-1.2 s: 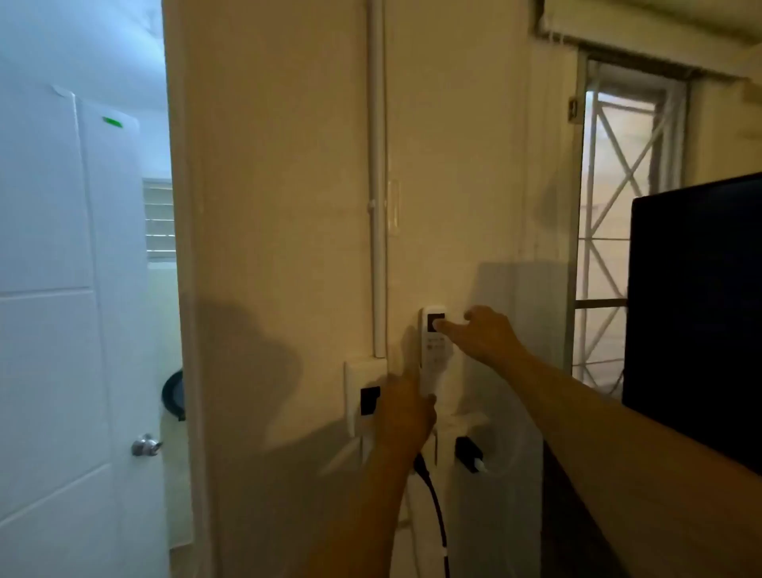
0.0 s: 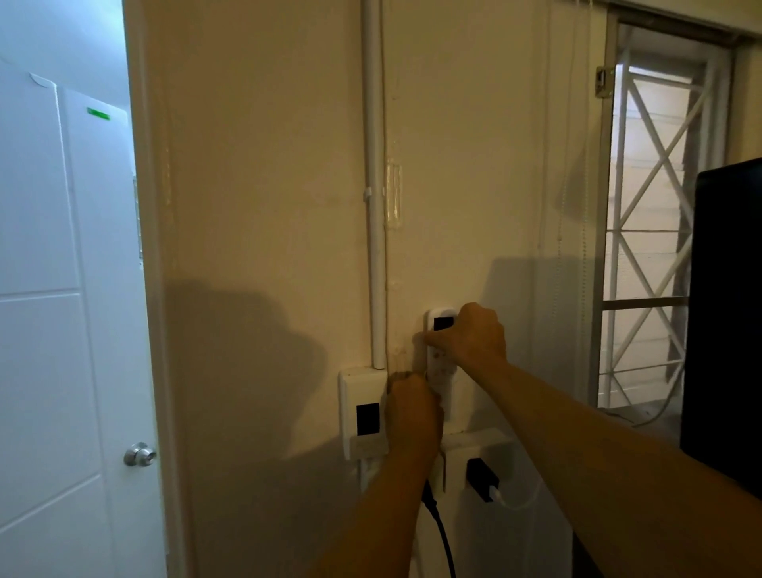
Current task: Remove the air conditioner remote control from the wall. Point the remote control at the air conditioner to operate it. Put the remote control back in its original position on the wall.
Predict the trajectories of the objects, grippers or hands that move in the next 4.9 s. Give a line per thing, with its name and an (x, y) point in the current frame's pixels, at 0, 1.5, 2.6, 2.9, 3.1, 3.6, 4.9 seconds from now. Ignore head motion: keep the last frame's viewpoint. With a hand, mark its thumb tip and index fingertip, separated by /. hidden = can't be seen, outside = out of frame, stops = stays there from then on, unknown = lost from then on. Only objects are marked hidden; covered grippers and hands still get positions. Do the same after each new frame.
white AUX air conditioner remote control: (443, 352) (481, 233) outside outside outside outside (542, 67)
left hand: (431, 391)/(426, 393) (481, 255)/(466, 250) outside/(657, 12) outside/(659, 2) outside outside (527, 114)/(514, 126)
right hand: (419, 336)/(451, 333) (491, 259)/(486, 251) outside outside outside outside (508, 59)/(547, 64)

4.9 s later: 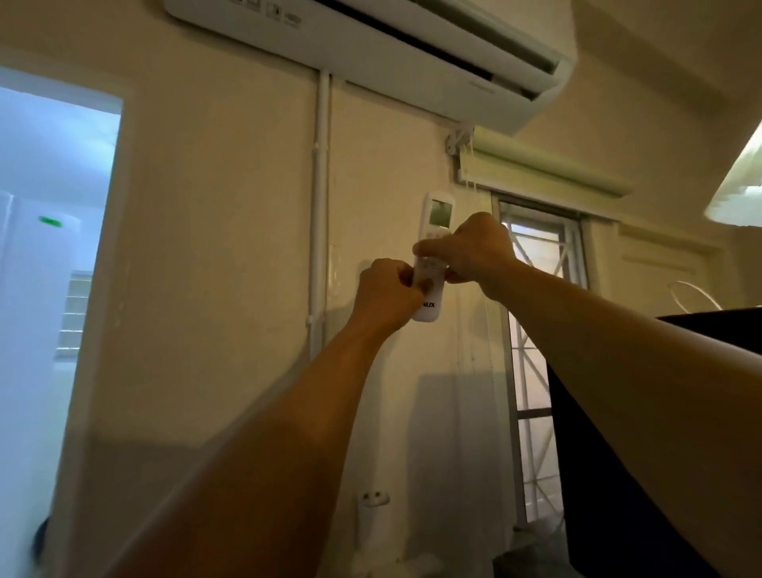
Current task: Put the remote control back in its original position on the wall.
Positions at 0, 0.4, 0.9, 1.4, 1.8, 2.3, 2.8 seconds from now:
white AUX air conditioner remote control: (432, 256) (391, 312) (373, 410) (375, 442) (374, 446) (373, 466) (374, 474)
left hand: (428, 280)/(421, 285) (383, 351)/(377, 341) (366, 445)/(360, 440) (371, 472)/(363, 462) (369, 473)/(363, 462) (371, 494)/(365, 488) (366, 496)/(358, 500)
right hand: (412, 245)/(440, 246) (371, 309)/(397, 298) (356, 412)/(381, 400) (359, 443)/(382, 431) (356, 446)/(380, 434) (357, 467)/(382, 464) (357, 487)/(383, 474)

